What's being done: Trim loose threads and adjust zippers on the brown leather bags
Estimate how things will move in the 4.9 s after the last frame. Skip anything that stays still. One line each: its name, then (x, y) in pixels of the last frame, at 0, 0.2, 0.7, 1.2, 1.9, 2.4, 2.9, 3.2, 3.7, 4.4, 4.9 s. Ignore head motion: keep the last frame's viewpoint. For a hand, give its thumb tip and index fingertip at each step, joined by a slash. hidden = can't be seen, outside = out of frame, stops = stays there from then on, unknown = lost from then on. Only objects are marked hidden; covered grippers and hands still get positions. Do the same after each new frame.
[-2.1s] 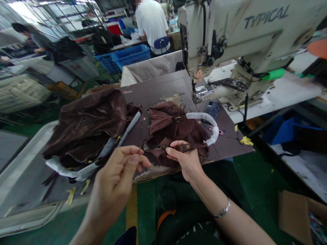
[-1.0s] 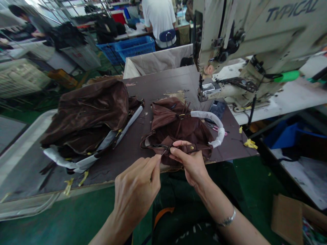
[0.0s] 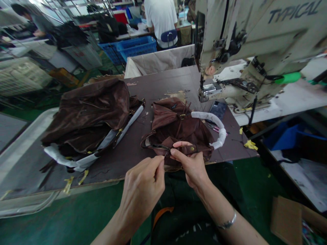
left hand: (164, 164)/(165, 162) (164, 165)/(166, 160) (166, 166)/(167, 159) (164, 164)/(166, 158) (164, 165)/(166, 157) (165, 164)/(168, 159) (164, 162)/(167, 157) (165, 162)/(168, 156) (164, 165)/(167, 160) stops

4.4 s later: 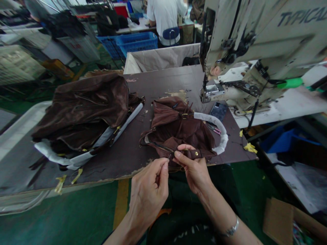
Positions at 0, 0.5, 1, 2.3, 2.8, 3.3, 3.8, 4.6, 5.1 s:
sewing needle with thread: (170, 157) (170, 158) (170, 158) (169, 161) (169, 154) (170, 156) (169, 157) (168, 160) (171, 151)
left hand: (168, 168)/(170, 160) (165, 166)/(168, 161) (166, 167)/(169, 162) (165, 166)/(168, 167) (165, 161)/(171, 158) (165, 165)/(171, 160) (165, 164)/(170, 161) (164, 165)/(165, 167) (165, 162)/(164, 165)

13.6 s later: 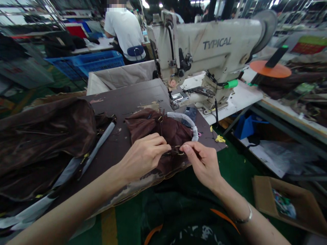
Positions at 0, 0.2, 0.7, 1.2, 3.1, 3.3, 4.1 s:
left hand: (167, 151)/(172, 151) (172, 150)/(175, 149) (138, 117)/(138, 114) (101, 132)/(103, 130) unknown
right hand: (185, 149)/(180, 151) (185, 143)/(181, 146) (180, 146)/(175, 151) (173, 153)/(176, 147) (201, 125)/(201, 121) (195, 133)/(193, 129) (192, 141)/(187, 137)

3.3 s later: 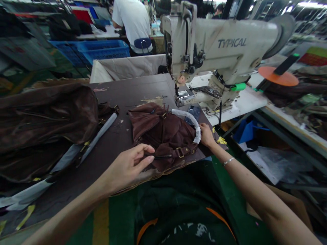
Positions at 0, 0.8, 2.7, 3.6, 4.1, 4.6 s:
left hand: (152, 159)/(153, 154) (168, 148)/(162, 154) (97, 168)/(102, 171) (162, 157)/(164, 143) (171, 160)/(168, 158) (169, 162)/(168, 159)
right hand: (198, 132)/(195, 128) (197, 139)/(191, 135) (203, 146)/(202, 142) (176, 147)/(170, 145) (176, 152)/(174, 152) (175, 166)/(174, 152)

